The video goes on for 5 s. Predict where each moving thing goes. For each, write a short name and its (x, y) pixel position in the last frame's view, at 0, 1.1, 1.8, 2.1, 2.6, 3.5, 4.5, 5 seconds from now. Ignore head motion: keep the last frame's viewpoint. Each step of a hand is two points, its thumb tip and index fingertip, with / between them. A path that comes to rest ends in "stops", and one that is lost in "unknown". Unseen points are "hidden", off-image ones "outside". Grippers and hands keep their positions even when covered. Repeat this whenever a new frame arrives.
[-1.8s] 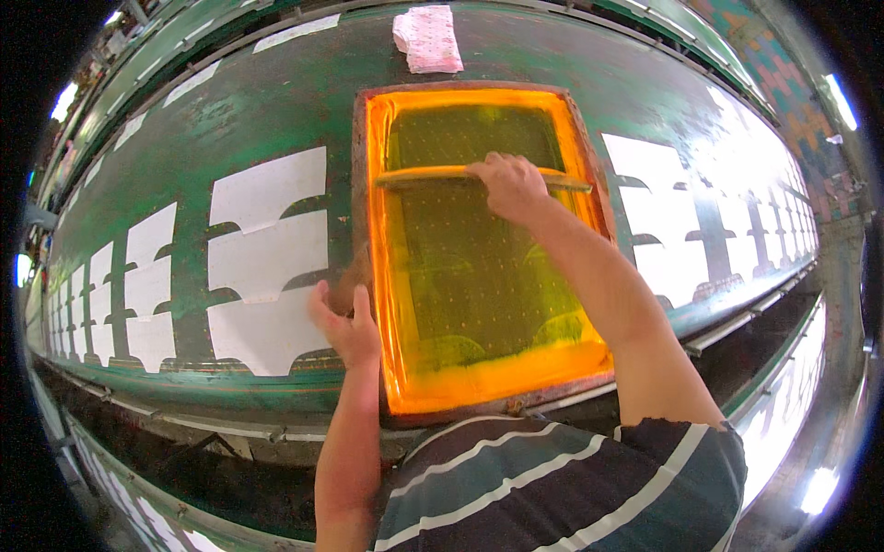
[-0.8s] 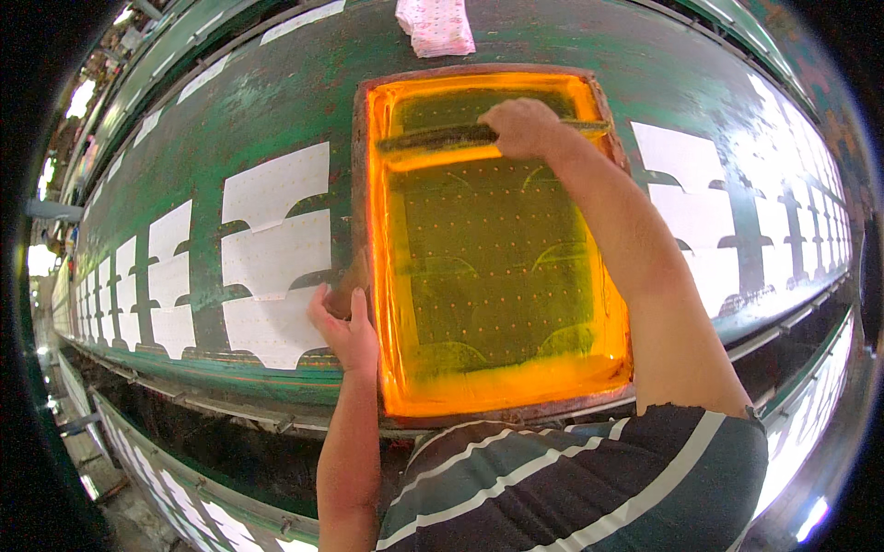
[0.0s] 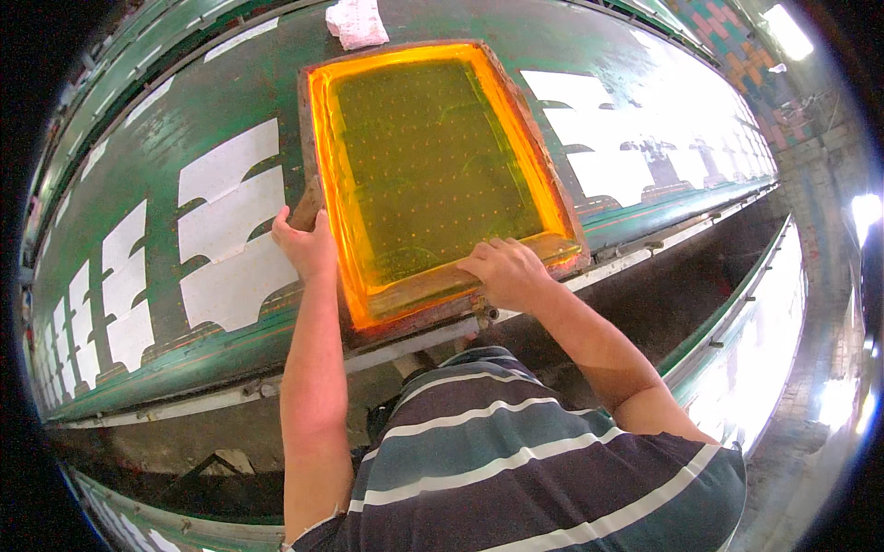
wooden screen-printing frame with orange ink: (431, 172) (431, 161) (477, 141) (547, 129) (596, 137) (593, 137) (595, 144) (585, 138)
wooden squeegee: (477, 276) (463, 294) (511, 271) (578, 239) (633, 234) (640, 219) (608, 154) (551, 65)
left hand: (319, 211)/(284, 208) (305, 226)/(277, 233) (323, 198)/(303, 201) (430, 163)/(409, 164) (523, 164)/(501, 163) (525, 157)/(502, 166) (536, 161)/(505, 158) (530, 172)/(504, 171)
right hand: (478, 283)/(467, 267) (550, 219)/(555, 184) (588, 192)/(582, 170) (631, 185)/(628, 164) (666, 189)/(661, 171) (651, 229)/(639, 215) (611, 160)/(598, 147) (557, 69)/(539, 59)

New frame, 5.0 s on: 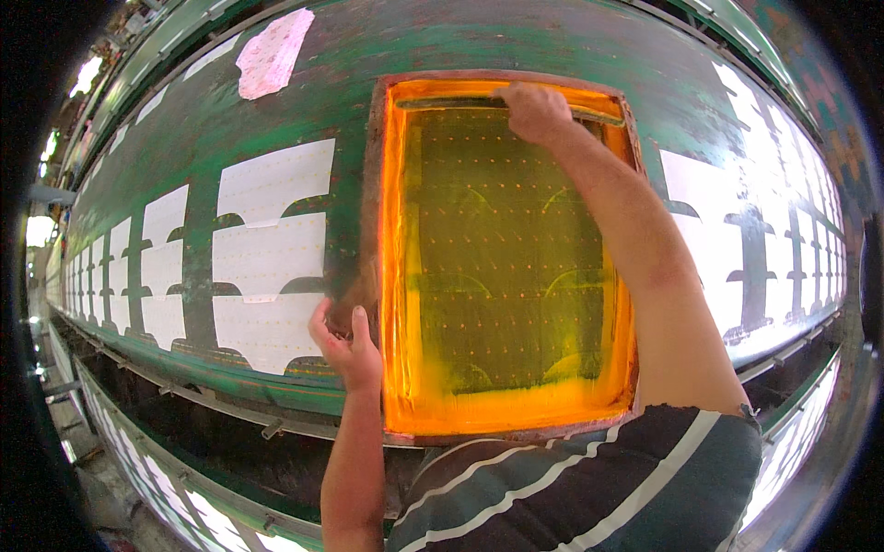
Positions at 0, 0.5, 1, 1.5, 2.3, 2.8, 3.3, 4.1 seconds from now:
wooden screen-printing frame with orange ink: (507, 248) (505, 246) (507, 268) (511, 265) (520, 263) (519, 264) (589, 254) (709, 256)
wooden squeegee: (511, 106) (515, 105) (526, 284) (520, 404) (503, 403) (507, 413) (563, 405) (693, 377)
left hand: (357, 309)/(328, 298) (358, 310)/(329, 300) (365, 291)/(339, 279) (377, 278)/(338, 263) (357, 281)/(328, 277) (361, 289)/(336, 288) (402, 274)/(373, 271) (621, 286)/(595, 282)
right hand: (519, 113)/(494, 94) (523, 111)/(509, 99) (539, 295)/(518, 273) (515, 417)/(508, 395) (622, 355)/(644, 320) (633, 351)/(644, 320) (681, 339)/(686, 314) (744, 326)/(750, 305)

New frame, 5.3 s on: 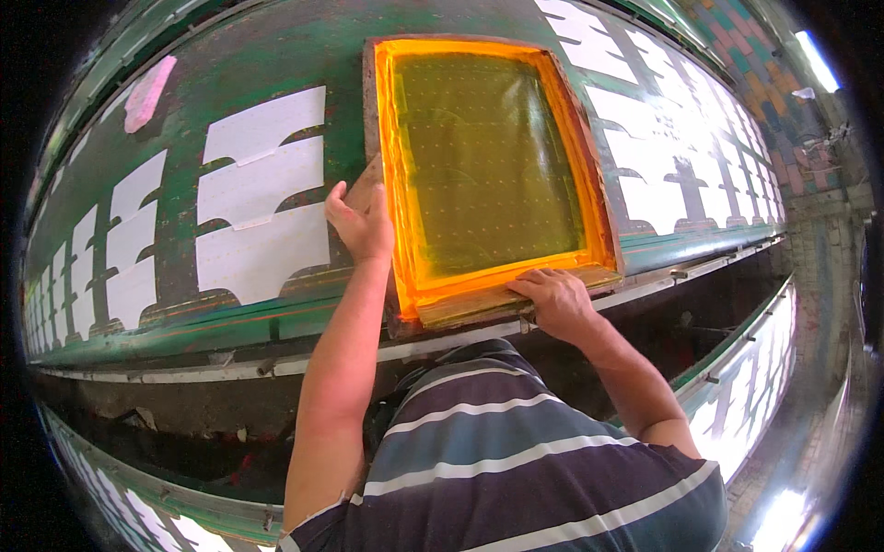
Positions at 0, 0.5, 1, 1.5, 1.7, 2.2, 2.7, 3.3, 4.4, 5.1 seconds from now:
wooden screen-printing frame with orange ink: (483, 168) (480, 164) (480, 152) (476, 154) (479, 158) (485, 165) (485, 168) (493, 160) (555, 144) (643, 158)
wooden squeegee: (518, 295) (494, 168) (465, 57) (472, 57) (473, 90) (514, 242) (510, 288) (498, 289) (571, 270) (661, 258)
left hand: (378, 186)/(341, 184) (364, 189)/(333, 187) (354, 207)/(321, 207) (353, 206)/(324, 206) (355, 199)/(325, 199) (364, 180)/(332, 180) (367, 183)/(326, 180) (351, 190)/(325, 194) (417, 171)/(389, 174) (580, 175)/(560, 173)
right hand: (530, 304)/(511, 281) (504, 180)/(484, 160) (472, 61)/(457, 49) (479, 59)/(464, 48) (484, 91)/(469, 84) (518, 246)/(501, 234) (503, 321)/(500, 279) (598, 240)/(605, 215) (645, 218)/(644, 195) (694, 222)/(693, 205)

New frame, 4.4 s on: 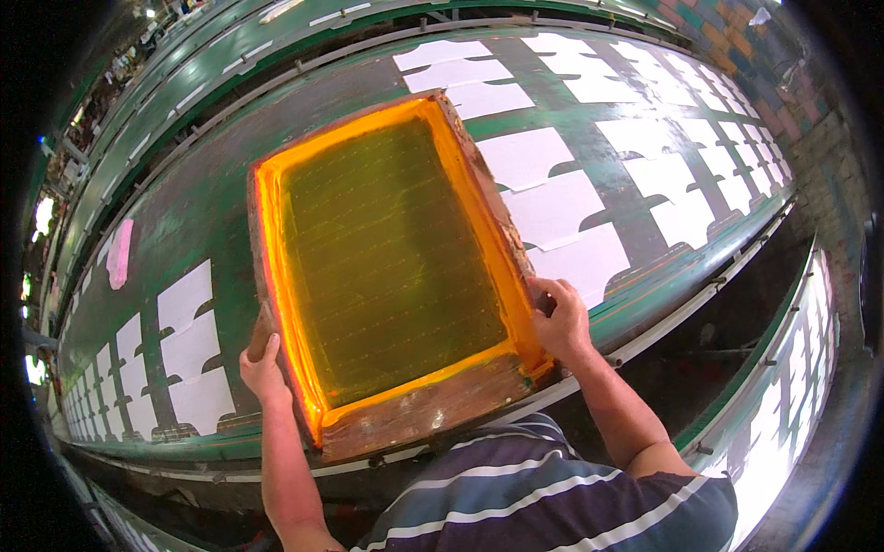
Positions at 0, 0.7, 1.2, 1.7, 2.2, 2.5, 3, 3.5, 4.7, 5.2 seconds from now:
wooden screen-printing frame with orange ink: (387, 269) (538, 222) (533, 232) (540, 226) (541, 240) (537, 237) (530, 222) (528, 225) (530, 234) (545, 226)
wooden squeegee: (425, 410) (585, 349) (585, 350) (589, 325) (592, 340) (555, 247) (493, 126) (495, 124) (596, 344) (579, 346)
left hand: (274, 336)/(260, 340) (431, 291)/(407, 296) (438, 288)/(412, 296) (450, 278)/(415, 282) (448, 277)/(415, 281) (445, 284)/(412, 289) (443, 299)/(407, 303) (443, 298)/(409, 301) (425, 281)/(396, 281) (420, 284)/(384, 294)
right hand: (540, 312)/(533, 282) (652, 265)/(646, 242) (633, 331)/(627, 305) (604, 331)/(584, 321) (604, 343)/(584, 327) (565, 254)/(544, 239) (508, 127)/(483, 119) (503, 126)/(487, 116) (595, 370)/(588, 342) (641, 265)/(644, 232)

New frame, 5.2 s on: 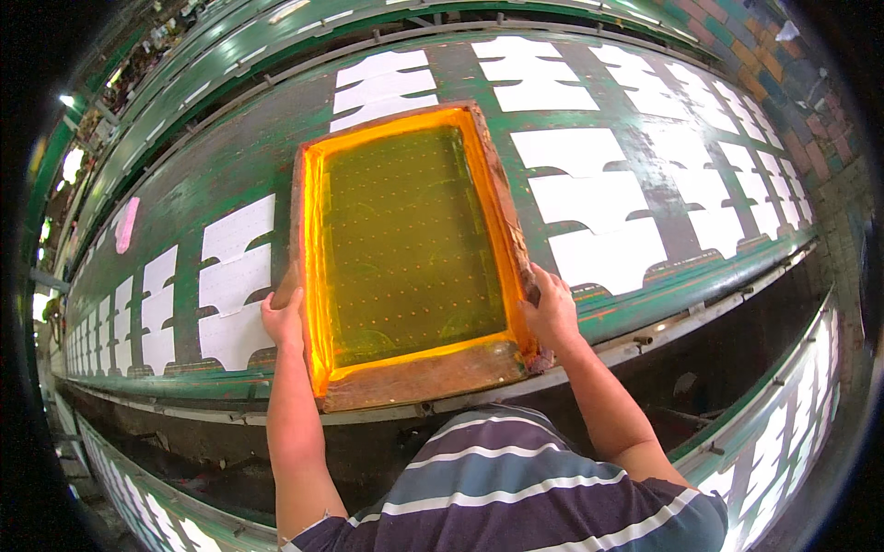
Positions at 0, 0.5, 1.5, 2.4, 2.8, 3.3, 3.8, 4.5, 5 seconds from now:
wooden screen-printing frame with orange ink: (407, 248) (406, 252) (581, 212) (591, 212) (597, 225) (594, 222) (586, 210) (581, 207) (589, 216)
wooden squeegee: (424, 377) (425, 383) (613, 332) (636, 310) (638, 319) (625, 281) (571, 150) (555, 111) (598, 193)
left hand: (298, 289)/(275, 292) (299, 295)/(285, 299) (478, 251)/(453, 251) (499, 241)/(475, 247) (511, 236)/(476, 235) (510, 241)/(476, 238) (504, 253)/(470, 252) (502, 259)/(468, 260) (501, 246)/(470, 245)
right hand: (524, 303)/(534, 265) (535, 297)/(535, 261) (674, 255)/(673, 232) (650, 326)/(634, 309) (645, 323)/(628, 311) (625, 291)/(611, 272) (573, 157)/(555, 145) (562, 113)/(549, 108) (603, 196)/(592, 192)

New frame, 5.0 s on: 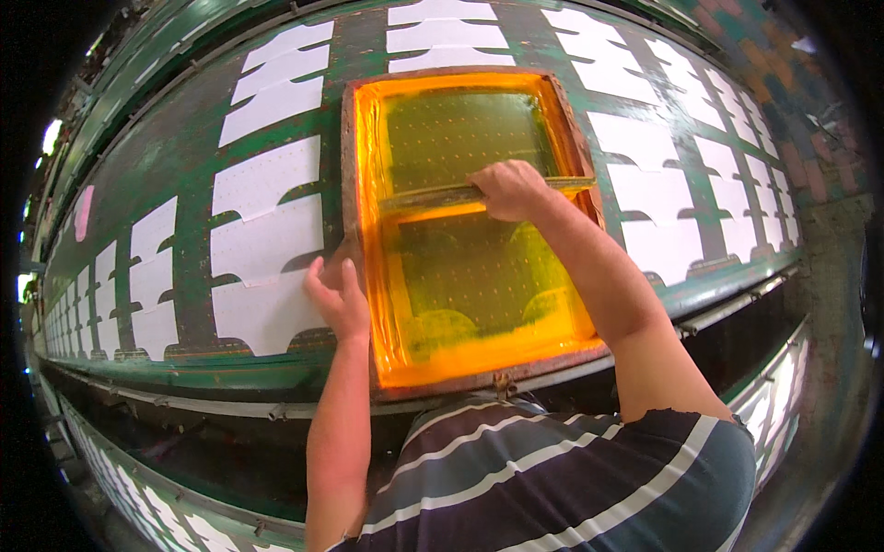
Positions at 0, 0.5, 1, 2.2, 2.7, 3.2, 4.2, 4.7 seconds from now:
wooden screen-printing frame with orange ink: (470, 224) (476, 229) (475, 216) (501, 213) (617, 197) (654, 198) (659, 207) (658, 214)
wooden squeegee: (488, 193) (504, 343) (505, 360) (515, 358) (632, 321) (670, 312) (678, 294) (678, 297)
left hand: (347, 262)/(319, 259) (353, 249)/(322, 245) (345, 249)/(311, 248) (341, 255)/(323, 254) (502, 230)/(478, 230) (574, 233)/(550, 229) (589, 219)/(555, 214) (592, 221)/(559, 215)
right hand: (492, 199)/(481, 191) (500, 346)/(483, 332) (512, 390)/(506, 362) (621, 275)/(624, 240) (689, 256)/(691, 232) (709, 260)/(711, 238) (685, 302)/(672, 290) (682, 302)/(674, 284)

